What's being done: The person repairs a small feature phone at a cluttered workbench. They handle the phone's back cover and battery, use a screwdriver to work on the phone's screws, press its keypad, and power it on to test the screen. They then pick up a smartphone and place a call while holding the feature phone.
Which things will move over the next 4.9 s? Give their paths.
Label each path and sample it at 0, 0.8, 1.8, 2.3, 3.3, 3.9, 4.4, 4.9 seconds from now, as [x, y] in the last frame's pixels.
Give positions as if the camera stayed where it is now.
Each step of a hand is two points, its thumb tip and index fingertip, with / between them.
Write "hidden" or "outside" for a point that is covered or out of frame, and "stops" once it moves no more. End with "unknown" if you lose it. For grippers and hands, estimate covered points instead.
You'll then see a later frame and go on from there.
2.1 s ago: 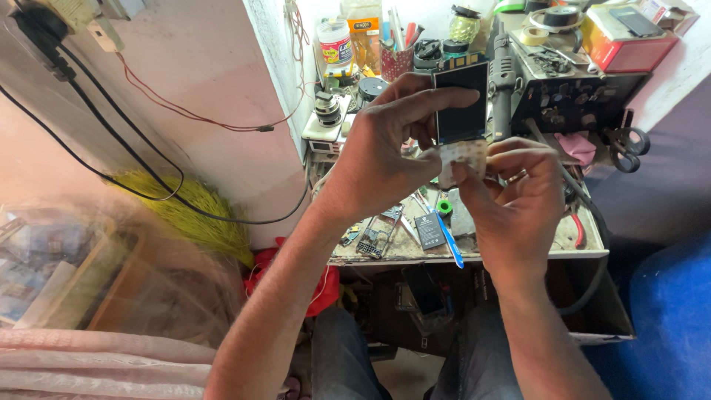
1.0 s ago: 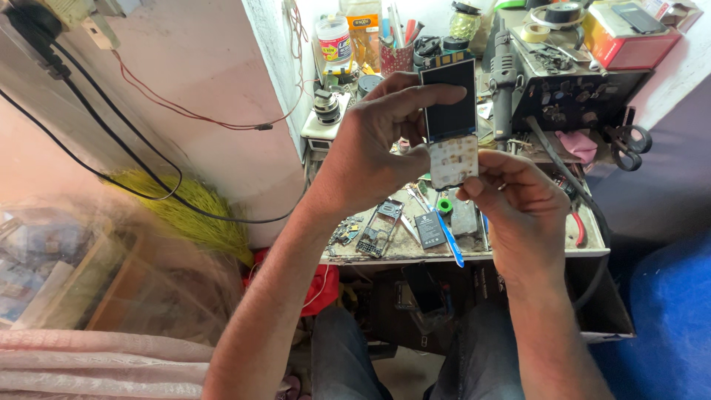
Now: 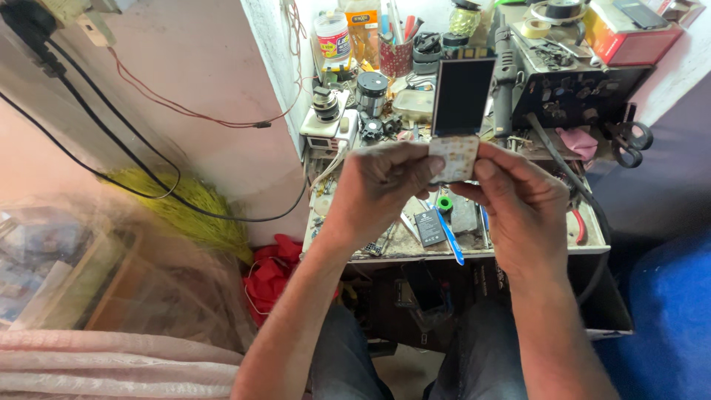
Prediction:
phone circuit board with screen: [459, 120] [332, 124] [383, 265] [443, 300] [444, 398] [499, 363] [463, 345] [408, 297]
phone front housing with keypad: hidden hidden [446, 203] [446, 203] hidden [450, 188] [348, 287] [371, 316]
left hand: [438, 164]/[442, 156] [312, 170]/[324, 158] [364, 291]/[367, 281] [417, 314]/[431, 319] [477, 204]/[462, 168] [453, 213]/[432, 154] [338, 312]/[307, 247] [374, 344]/[347, 300]
right hand: [487, 167]/[479, 146] [358, 177]/[360, 156] [392, 285]/[407, 264] [458, 319]/[444, 290] [447, 391]/[444, 366] [514, 380]/[488, 324] [476, 362]/[462, 289] [388, 315]/[423, 270]

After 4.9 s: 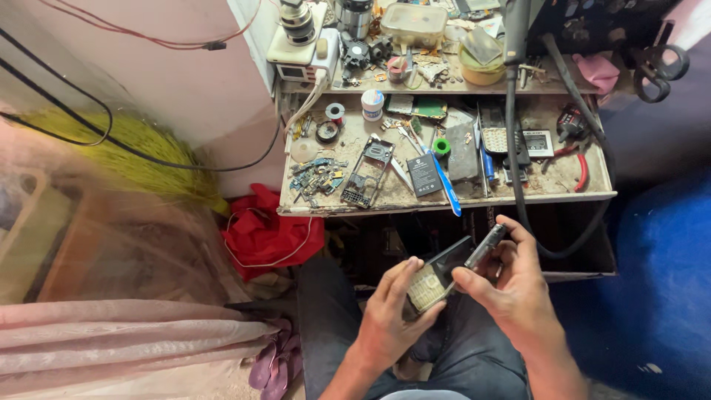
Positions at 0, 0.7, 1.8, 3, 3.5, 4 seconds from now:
phone circuit board with screen: [481, 252] [452, 270] [588, 277] [439, 296] [427, 299] [421, 299]
phone front housing with keypad: [438, 276] [442, 289] [434, 317] [437, 298] [426, 296] [420, 297]
left hand: [440, 305]/[412, 259] [438, 314]/[420, 265] [410, 362]/[372, 269] [424, 333]/[390, 245] [404, 310]/[387, 262] [408, 308]/[403, 280]
right hand: [461, 274]/[494, 220] [457, 267]/[478, 224] [612, 315]/[603, 249] [468, 329]/[466, 261] [472, 303]/[457, 272] [456, 303]/[445, 286]

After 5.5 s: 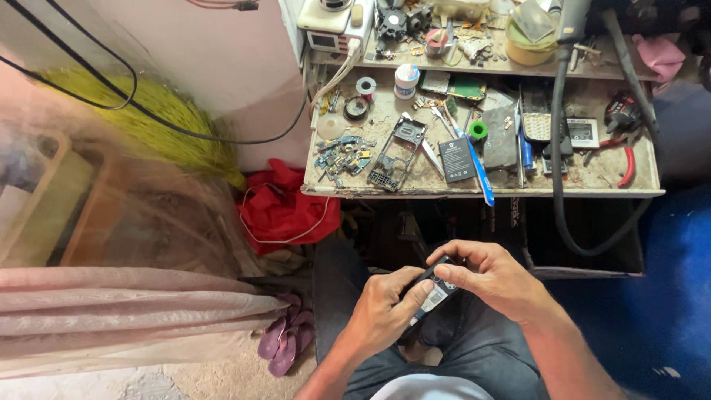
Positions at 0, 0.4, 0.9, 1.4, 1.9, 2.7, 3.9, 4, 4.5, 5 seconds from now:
phone circuit board with screen: [431, 291] [424, 285] [368, 264] [367, 265] [387, 261] [398, 263] [409, 280] [418, 289] stops
phone front housing with keypad: [429, 291] [424, 287] [368, 266] [367, 266] [387, 263] [396, 266] [406, 276] [416, 285] stops
black phone rear frame: [397, 152] [397, 152] [397, 152] [434, 123] [472, 248] [399, 262] [406, 276] [417, 286] stops
left hand: [430, 286]/[430, 280] [421, 275]/[422, 268] [378, 260]/[371, 248] [375, 256]/[366, 228] [352, 244]/[371, 212] [365, 253]/[381, 217] [396, 264]/[406, 248] [416, 276]/[422, 263] [419, 278]/[417, 265] [417, 282]/[417, 266]
right hand: [441, 272]/[430, 267] [445, 274]/[433, 262] [406, 172]/[422, 176] [446, 143]/[445, 147] [467, 263]/[465, 250] [399, 295]/[416, 241] [435, 297]/[425, 272] [441, 285]/[438, 255] [426, 287]/[420, 262] [431, 280]/[420, 260]

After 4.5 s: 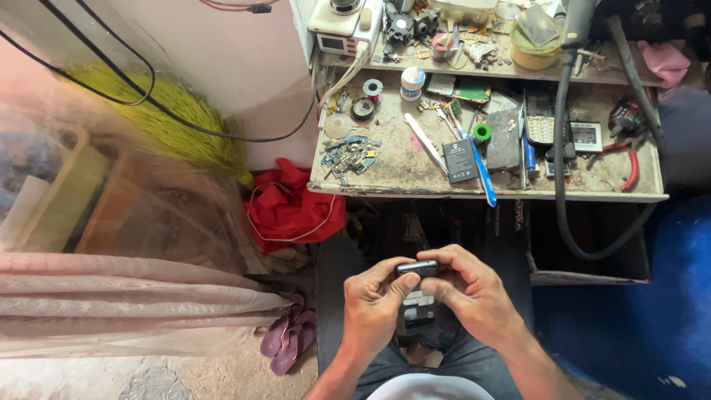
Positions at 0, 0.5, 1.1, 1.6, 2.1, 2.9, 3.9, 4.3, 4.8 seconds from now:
phone circuit board with screen: [418, 299] [418, 295] [423, 275] [424, 268] [419, 286] [420, 254] [418, 250] [417, 261] [414, 261]
phone front housing with keypad: [418, 284] [420, 283] [420, 272] [422, 261] [415, 276] [420, 250] [417, 247] [417, 261] [414, 261]
black phone rear frame: [418, 292] [419, 289] [422, 274] [423, 268] [416, 282] [420, 254] [417, 250] [418, 261] [414, 259]
left hand: [419, 278]/[418, 265] [417, 282]/[418, 267] [415, 291]/[416, 271] [395, 280]/[402, 262] [404, 282]/[408, 268] [389, 265]/[389, 244] [396, 272]/[393, 245] [394, 271]/[411, 257] [419, 286]/[425, 255]
right hand: [426, 287]/[421, 263] [431, 280]/[421, 261] [444, 247]/[434, 236] [458, 252]/[447, 238] [427, 276]/[428, 265] [451, 264]/[442, 252] [447, 252]/[437, 227] [444, 244]/[429, 221] [455, 219]/[448, 202]

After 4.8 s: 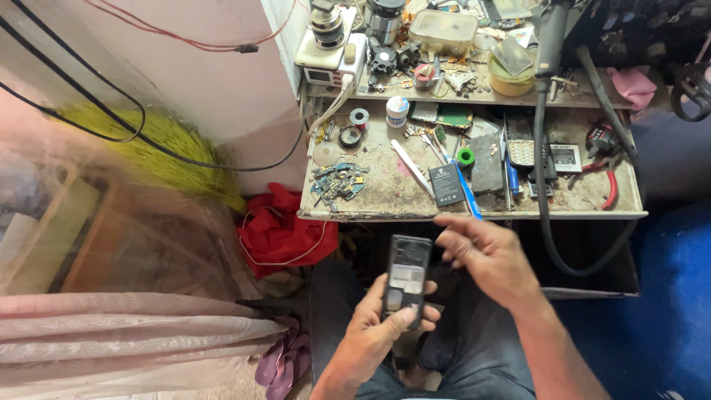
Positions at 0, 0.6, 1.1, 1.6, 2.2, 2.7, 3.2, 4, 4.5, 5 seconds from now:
phone circuit board with screen: [405, 282] [365, 287] [369, 286] [372, 290] [373, 287] [382, 278] [388, 278] [395, 271] hidden hidden
phone front housing with keypad: [405, 282] [365, 285] [369, 285] [372, 288] [373, 286] [382, 277] [388, 278] [395, 270] [398, 270] [389, 269]
black phone rear frame: [405, 281] [365, 283] [369, 284] [372, 287] [373, 285] [381, 276] [388, 277] [395, 270] [398, 269] [388, 268]
black phone battery: [447, 184] [447, 186] [445, 187] [444, 181] [485, 169] [499, 232] [490, 237] [442, 280] [398, 282] [389, 280]
left hand: [412, 308]/[416, 275] [384, 307]/[381, 280] [386, 305]/[383, 278] [388, 307]/[387, 283] [369, 284]/[388, 276] [356, 267]/[394, 266] [361, 265]/[399, 268] [358, 259]/[410, 261] stops
right hand: [444, 239]/[437, 222] [442, 204]/[466, 172] [438, 206]/[463, 178] [440, 197]/[464, 194] [507, 167]/[497, 164] [511, 237]/[505, 214] [503, 241]/[498, 216] [463, 271]/[462, 249] [398, 271]/[398, 255] [455, 241]/[443, 221]

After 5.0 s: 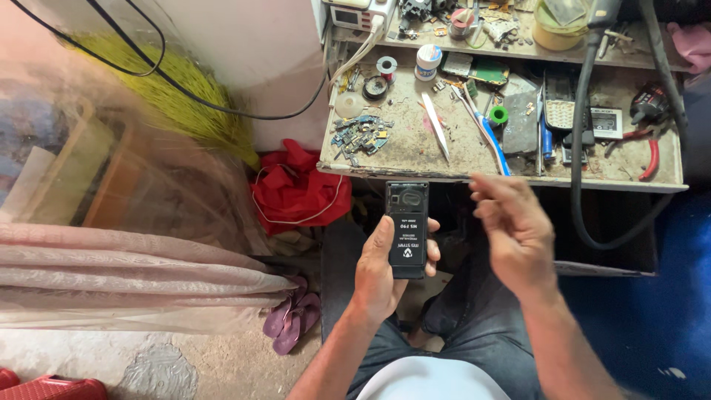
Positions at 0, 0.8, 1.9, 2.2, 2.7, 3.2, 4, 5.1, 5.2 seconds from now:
phone front housing with keypad: [407, 230] [412, 233] [419, 229] [424, 233] [429, 227] [430, 226] [428, 228] [415, 220] [393, 213]
black phone rear frame: [407, 229] [412, 232] hidden hidden hidden hidden hidden [419, 220] [396, 214]
left hand: [377, 218]/[425, 222] [366, 222]/[424, 216] [413, 236]/[409, 214] [416, 239]/[414, 219] [420, 231]/[419, 213] [421, 228]/[420, 212] [419, 231]/[418, 213] [422, 230]/[418, 209] [408, 223]/[415, 209]
right hand: [478, 205]/[469, 184] [465, 224]/[449, 214] [437, 255]/[425, 234] [439, 255]/[426, 240] [445, 249]/[434, 237] [446, 247]/[437, 235] [444, 249]/[434, 235] [418, 243]/[430, 227] [410, 257]/[414, 232]

